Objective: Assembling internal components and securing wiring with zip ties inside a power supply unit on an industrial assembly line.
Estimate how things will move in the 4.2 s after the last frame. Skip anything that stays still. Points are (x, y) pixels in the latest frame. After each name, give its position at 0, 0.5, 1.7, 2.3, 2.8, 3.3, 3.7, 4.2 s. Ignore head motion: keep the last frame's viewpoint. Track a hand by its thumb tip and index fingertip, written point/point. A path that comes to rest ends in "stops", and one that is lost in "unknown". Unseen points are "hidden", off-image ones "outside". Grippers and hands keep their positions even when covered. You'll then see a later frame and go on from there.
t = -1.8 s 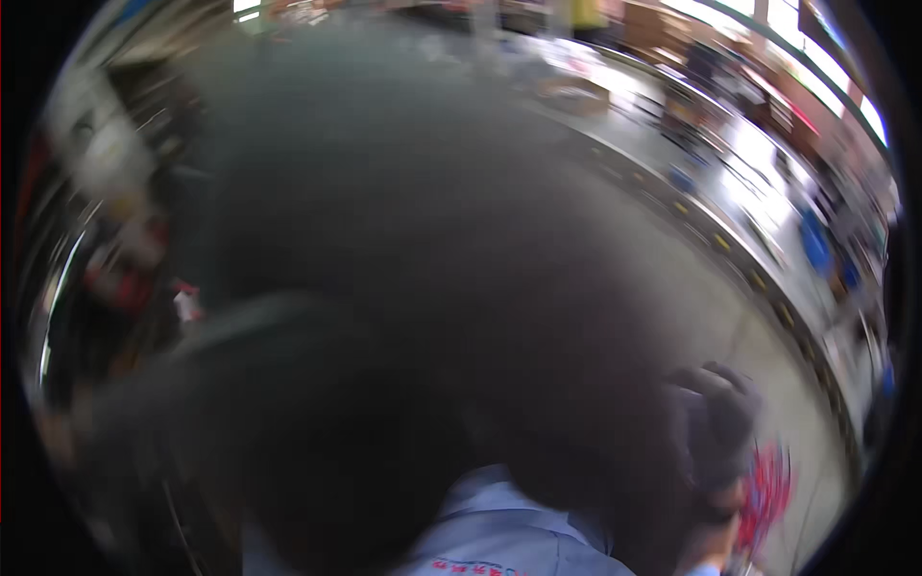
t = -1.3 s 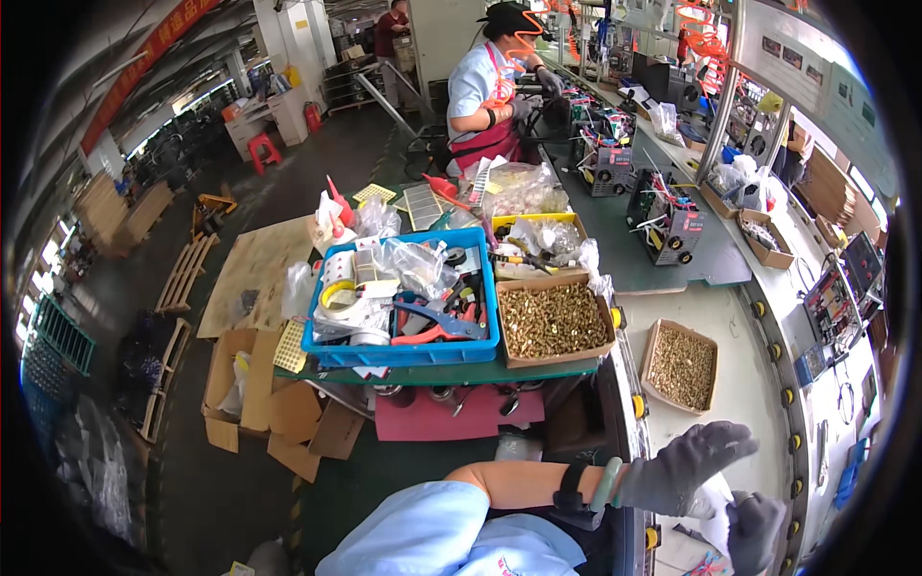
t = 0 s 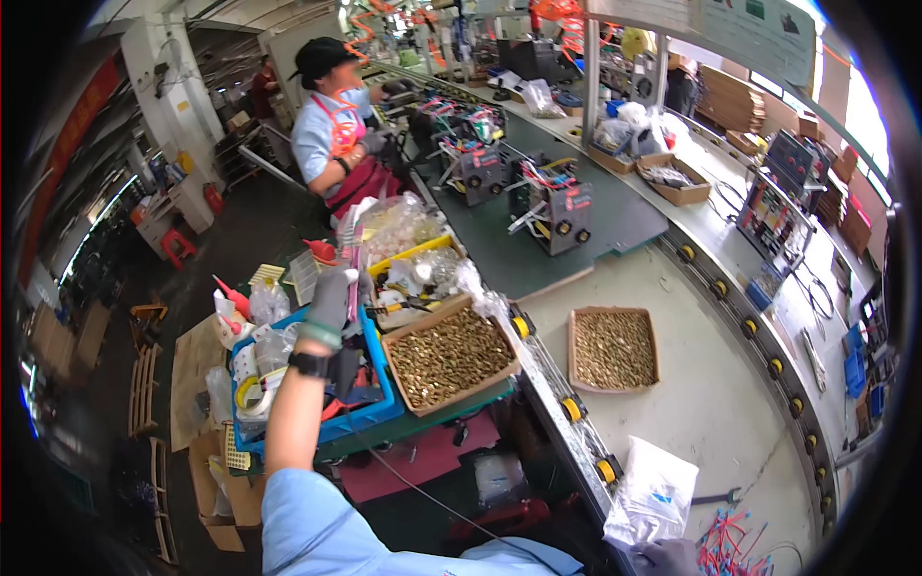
clear plastic bag: (651, 497) (667, 496) (703, 442) (750, 497) (729, 480) (663, 505) (660, 489) (687, 522)
large bundle of white zip ties: (657, 482) (676, 481) (682, 449) (694, 511) (704, 477) (681, 476) (665, 475) (681, 499)
pink utility knife: (353, 256) (641, 566) (700, 522) (702, 474) (583, 419) (390, 305) hidden hidden
left hand: (353, 274)/(363, 278) (600, 552)/(617, 527) (681, 394)/(679, 398) (721, 461)/(716, 449) (703, 421)/(718, 392) (645, 508)/(648, 503) (649, 509)/(655, 509) (623, 492)/(629, 502)
right hand: (642, 562)/(637, 545) (711, 514)/(695, 505) (689, 532)/(699, 525) (703, 482)/(713, 477) (774, 508)/(775, 498) (508, 321)/(464, 282) (688, 525)/(698, 503) (683, 573)/(698, 558)

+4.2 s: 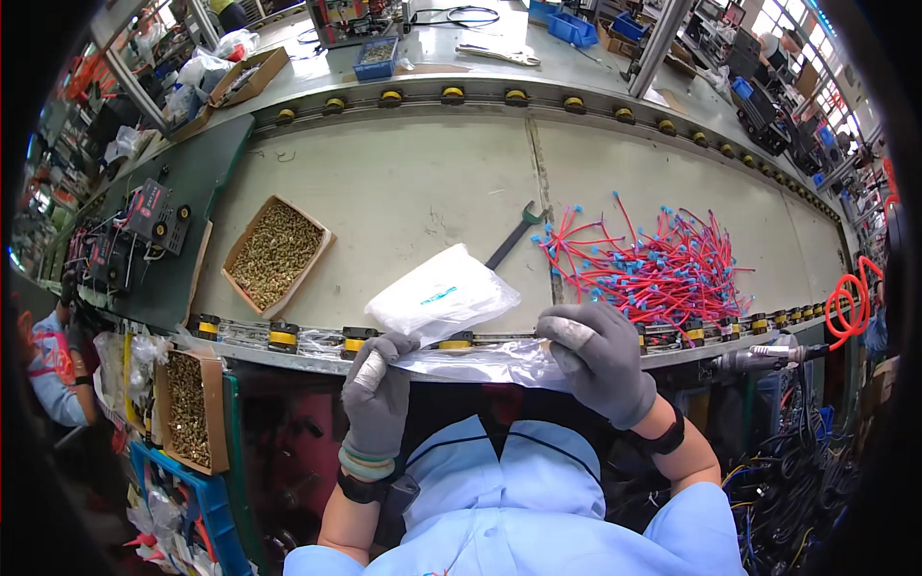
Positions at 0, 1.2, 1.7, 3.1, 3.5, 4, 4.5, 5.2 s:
clear plastic bag: (454, 317) (415, 301) (429, 325) (500, 320) (491, 338) (505, 295) (526, 358) (526, 358)
large bundle of white zip ties: (441, 295) (417, 289) hidden (472, 306) (489, 318) (577, 209) (528, 164) (447, 200)
left hand: (377, 354)/(392, 355) (429, 364)/(427, 349) (390, 319)/(393, 308) (444, 310)/(434, 296) (435, 306)/(433, 301) (424, 326)/(440, 291) (504, 146)/(528, 141) (475, 232)/(478, 214)
right hand: (555, 346)/(543, 321) (429, 334)/(417, 295) (415, 309)/(415, 306) (479, 296)/(465, 297) (512, 367)/(502, 329) (557, 214)/(552, 204) (506, 171)/(492, 149) (434, 217)/(426, 200)

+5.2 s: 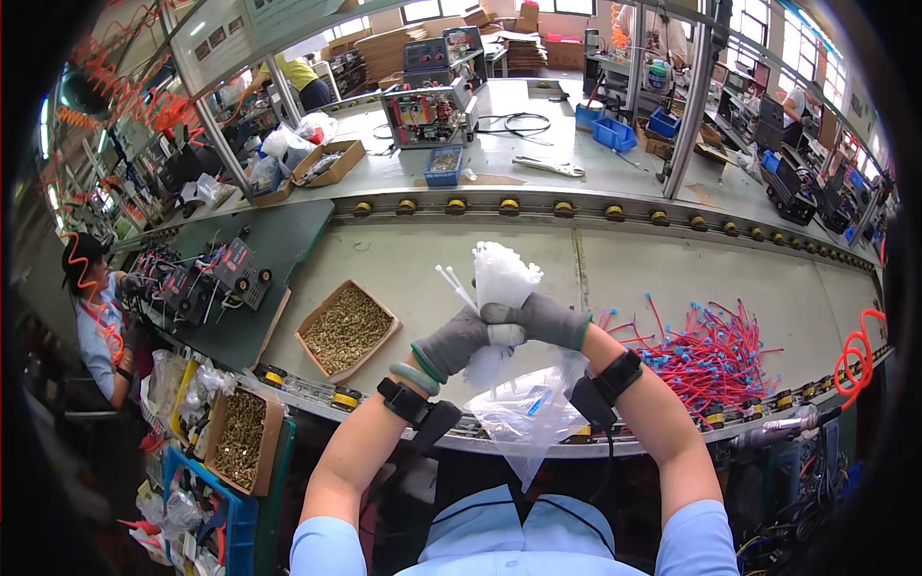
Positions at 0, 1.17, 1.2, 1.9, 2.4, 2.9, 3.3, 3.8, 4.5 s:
large bundle of white zip ties: (498, 305) (426, 299) (429, 299) (444, 300) (439, 306) (439, 308) (400, 259) (513, 334) (466, 336)
left hand: (518, 333)/(522, 318) (424, 278)/(440, 270) (430, 277)/(440, 268) (462, 285)/(459, 285) (440, 281)/(445, 288) (432, 278)/(438, 284) (425, 271)/(429, 268) (512, 364)/(526, 321) (480, 321)/(493, 323)
right hand: (488, 318)/(482, 303) (474, 293)/(451, 309) (470, 305)/(443, 324) (459, 342)/(451, 337) (461, 369)/(459, 371) (469, 376)/(470, 382) (526, 383)/(529, 390) (509, 356)/(507, 350) (445, 265)/(439, 253)

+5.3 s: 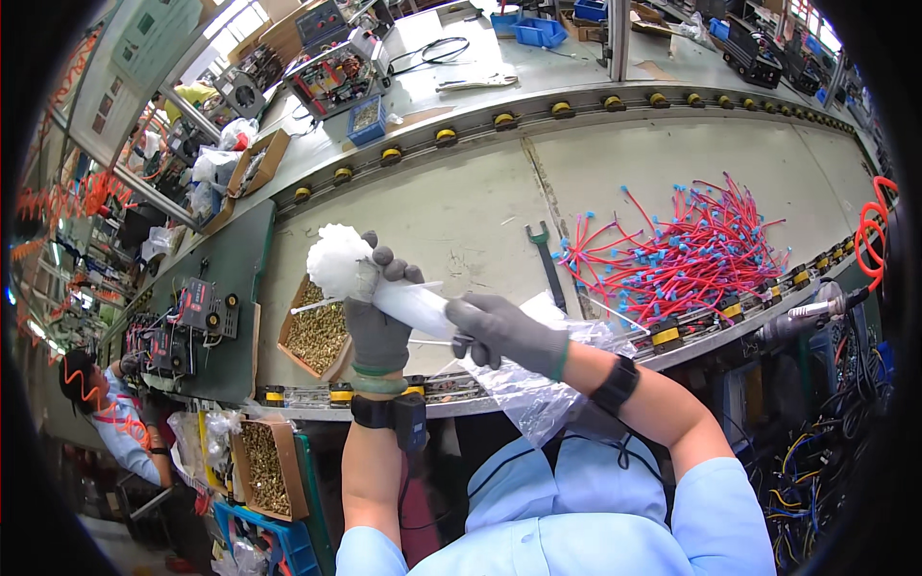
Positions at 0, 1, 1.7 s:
large bundle of white zip ties: (382, 288) (386, 284) (455, 258)
left hand: (351, 280)/(367, 236) (366, 281)/(366, 250) (468, 298)/(460, 256)
right hand: (446, 307)/(444, 333) (485, 313)/(480, 308) (486, 272)/(487, 271)

